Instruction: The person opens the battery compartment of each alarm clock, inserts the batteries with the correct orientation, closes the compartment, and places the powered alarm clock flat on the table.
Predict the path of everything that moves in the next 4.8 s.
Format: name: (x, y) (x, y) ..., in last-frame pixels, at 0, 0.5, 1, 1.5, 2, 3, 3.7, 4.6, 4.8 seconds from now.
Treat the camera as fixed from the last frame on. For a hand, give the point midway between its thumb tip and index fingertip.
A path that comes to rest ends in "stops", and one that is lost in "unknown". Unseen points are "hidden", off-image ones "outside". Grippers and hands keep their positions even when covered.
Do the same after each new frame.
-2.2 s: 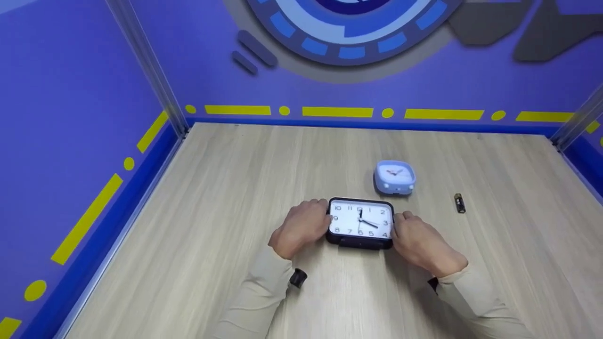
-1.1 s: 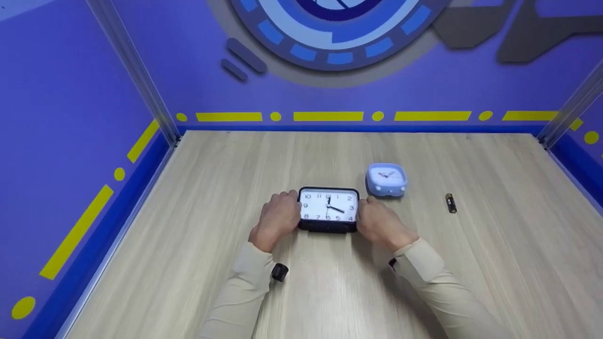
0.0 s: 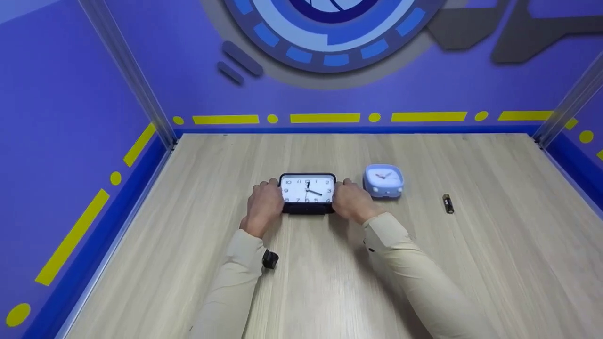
left hand: (281, 192) (277, 184) (278, 185) (278, 184) (293, 178) (340, 187) (362, 186) (373, 184) (373, 185)
right hand: (342, 196) (336, 191) (335, 188) (334, 192) (338, 203) (353, 206) (389, 182) (406, 183) (405, 185)

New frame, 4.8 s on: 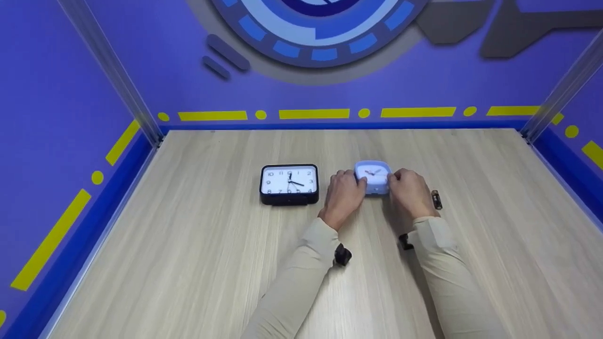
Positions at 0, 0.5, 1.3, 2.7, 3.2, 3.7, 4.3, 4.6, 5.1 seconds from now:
light blue alarm clock: (373, 177) (373, 180) (370, 190) (356, 218) (352, 223) stops
left hand: (362, 181) (361, 186) (356, 199) (341, 224) (334, 228) (333, 229) (330, 226) (330, 225) (339, 221)
right hand: (394, 181) (394, 187) (395, 200) (383, 226) (379, 232) (376, 231) (376, 237) stops

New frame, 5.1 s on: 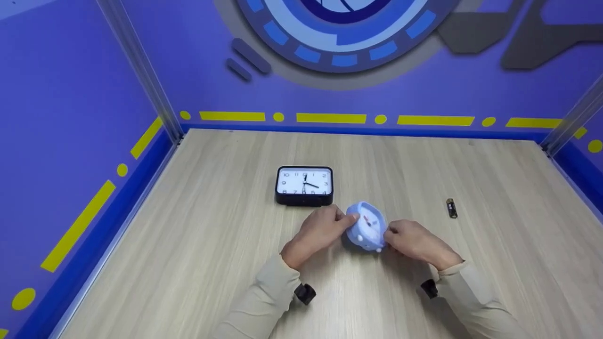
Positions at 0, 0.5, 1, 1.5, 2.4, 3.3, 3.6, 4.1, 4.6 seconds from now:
left hand: (353, 224) (355, 224) (360, 224) (360, 224) (363, 227) (360, 238) (356, 238) (353, 232) (354, 231)
right hand: (390, 242) (388, 233) (380, 228) (378, 230) (384, 225) (396, 229) (395, 233) (390, 236) (390, 230)

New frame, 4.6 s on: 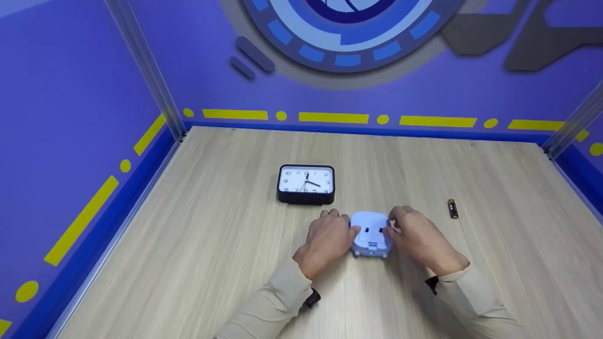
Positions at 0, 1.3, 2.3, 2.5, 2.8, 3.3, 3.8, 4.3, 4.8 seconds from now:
right hand: (391, 229) (377, 241) (377, 244) (377, 243) (377, 243) (377, 243) (376, 239) (377, 241) (379, 245)

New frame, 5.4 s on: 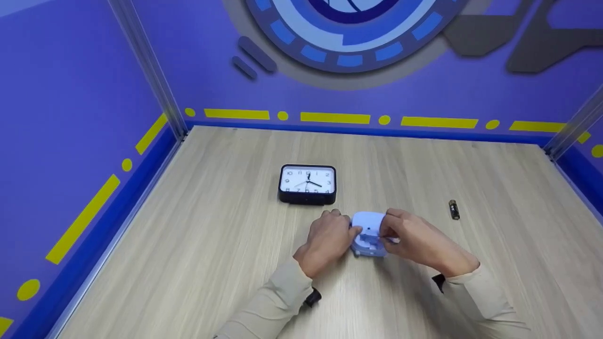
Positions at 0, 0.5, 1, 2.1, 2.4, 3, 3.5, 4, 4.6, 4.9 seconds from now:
light blue battery cover: (372, 240) (393, 223) (403, 223) (401, 233) (402, 232) (407, 234) stops
black and gold battery: (454, 209) (454, 209) (454, 209) (454, 209) (454, 209) (454, 208) (453, 207) (452, 208) (448, 209) (440, 209)
right hand: (387, 242) (405, 230) (414, 231) (413, 238) (412, 235) (451, 208) (460, 214) (458, 220) (457, 219) (448, 218)

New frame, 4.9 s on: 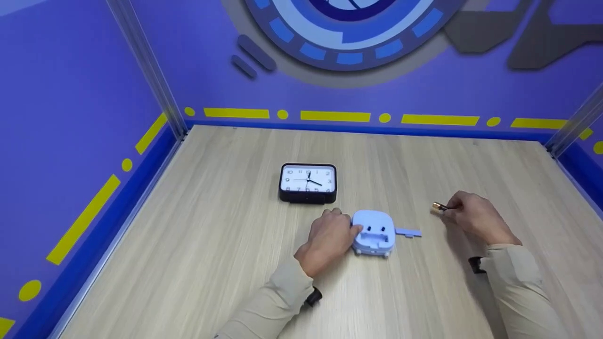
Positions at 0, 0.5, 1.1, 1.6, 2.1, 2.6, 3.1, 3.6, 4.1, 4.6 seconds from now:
black and gold battery: (441, 207) (426, 207) (402, 220) (385, 233) (377, 238) stops
right hand: (449, 216) (434, 216) (411, 228) (395, 239) stops

